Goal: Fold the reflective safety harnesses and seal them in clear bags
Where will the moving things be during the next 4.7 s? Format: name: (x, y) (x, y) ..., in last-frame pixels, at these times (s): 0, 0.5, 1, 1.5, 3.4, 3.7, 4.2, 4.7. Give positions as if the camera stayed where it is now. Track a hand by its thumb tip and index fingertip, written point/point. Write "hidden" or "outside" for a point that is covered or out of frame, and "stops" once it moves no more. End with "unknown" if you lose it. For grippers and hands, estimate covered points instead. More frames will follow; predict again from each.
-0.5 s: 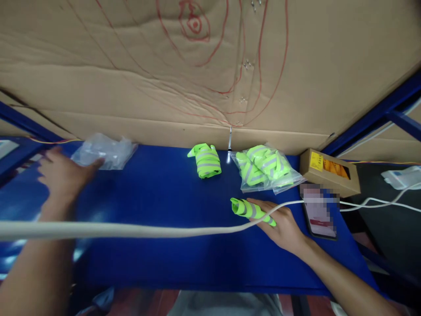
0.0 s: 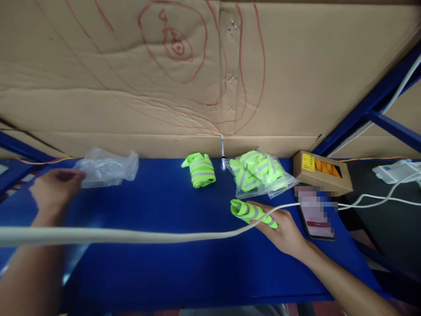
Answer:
neon yellow reflective harness: (253, 213) (248, 236) (255, 241) (257, 229) (253, 224) (255, 222) (227, 211) (225, 213)
clear zip bag: (109, 166) (193, 208) (195, 206) (196, 198) (246, 214) (252, 213) (225, 206) (229, 215)
left hand: (89, 166)/(81, 173) (191, 250)/(212, 242) (207, 250)/(224, 234) (218, 211)/(211, 213) (269, 238)/(245, 214) (270, 236)/(251, 213) (238, 221)/(228, 204) (258, 233)/(247, 217)
right hand: (251, 221)/(246, 204) (249, 244)/(239, 223) (245, 234)/(242, 236) (246, 222)/(244, 220) (253, 215)/(260, 198) (271, 216)/(263, 199) (259, 233)/(255, 204) (258, 223)/(251, 219)

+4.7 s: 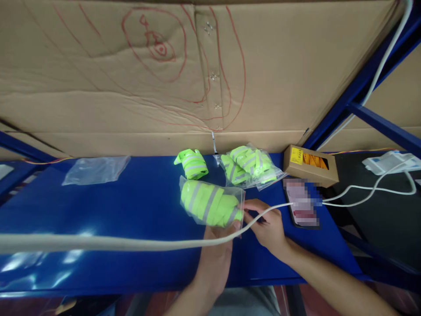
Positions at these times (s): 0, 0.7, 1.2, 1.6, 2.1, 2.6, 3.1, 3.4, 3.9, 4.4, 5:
neon yellow reflective harness: (210, 204) (210, 220) (222, 226) (234, 233) (224, 247) (218, 249) (216, 239) (216, 240) (220, 246) (223, 257) (224, 262)
clear zip bag: (211, 204) (210, 227) (219, 225) (228, 228) (221, 235) (214, 240) (214, 232) (214, 233) (217, 240) (220, 249) (222, 255)
left hand: (239, 220)/(232, 207) (199, 264)/(190, 238) (232, 251)/(242, 219) (226, 238)/(242, 227) (229, 229)/(234, 233) (226, 212)/(226, 223) (222, 204)/(222, 213) (222, 203)/(224, 211) (227, 207)/(227, 215) (233, 212)/(233, 219) (238, 222)/(236, 223)
right hand: (243, 212)/(235, 208) (237, 234)/(223, 235) (248, 234)/(238, 227) (244, 244)/(242, 228) (244, 235)/(247, 236) (240, 218)/(243, 224) (243, 212)/(247, 217) (242, 211)/(247, 215) (240, 211)/(243, 214) (237, 215)/(240, 218) (234, 219)/(239, 223)

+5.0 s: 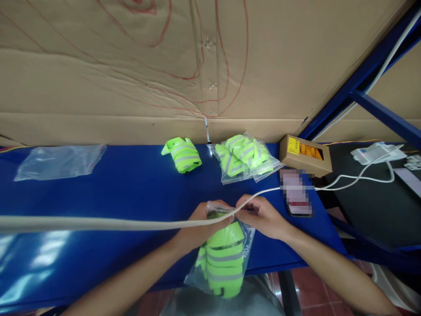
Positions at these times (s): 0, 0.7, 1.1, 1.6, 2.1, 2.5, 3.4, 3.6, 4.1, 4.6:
neon yellow reflective harness: (224, 258) (213, 263) (214, 264) (214, 263) (218, 258) (218, 255) (206, 221) (207, 227) (195, 191) (236, 200)
clear zip bag: (222, 253) (212, 258) (213, 259) (213, 259) (217, 254) (217, 252) (207, 217) (210, 224) (193, 190) (232, 208)
left hand: (237, 216)/(233, 216) (236, 216)/(233, 221) (236, 214)/(234, 220) (236, 213)/(231, 216) (231, 209)/(234, 215) (227, 205)/(236, 206) (202, 182)/(213, 188) (203, 196)/(216, 194) (180, 193)/(170, 182) (206, 230)/(207, 227)
right hand: (233, 213)/(237, 216) (234, 216)/(238, 219) (236, 216)/(238, 218) (236, 216)/(238, 219) (238, 213)/(241, 216) (236, 209)/(239, 212) (245, 197)/(240, 201) (250, 201)/(245, 207) (237, 202)/(230, 189) (242, 205)/(233, 195)

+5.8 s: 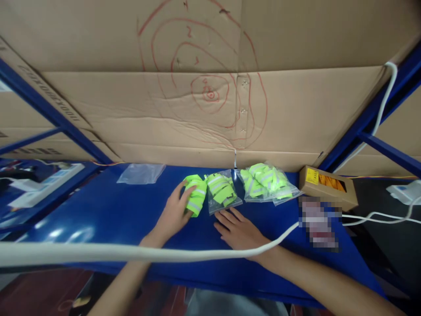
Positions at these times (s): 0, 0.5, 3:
neon yellow reflective harness: (195, 194) (193, 191) (201, 218)
left hand: (189, 208)/(196, 188) (172, 183)/(170, 171) (166, 195)/(157, 184)
right hand: (221, 235)/(215, 223) (224, 223)/(220, 209) (277, 207)/(280, 213)

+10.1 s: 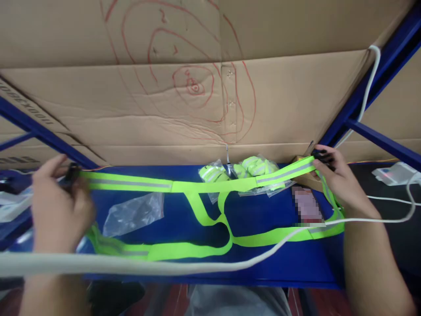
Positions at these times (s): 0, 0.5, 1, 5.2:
neon yellow reflective harness: (214, 206) (216, 209) (229, 225) (178, 225)
left hand: (94, 176)/(58, 159) (140, 184)/(140, 167) (215, 203)/(224, 187) unknown
right hand: (311, 162)/(317, 147) (304, 165)/(302, 150) (252, 201)/(242, 183) (193, 212)/(185, 197)

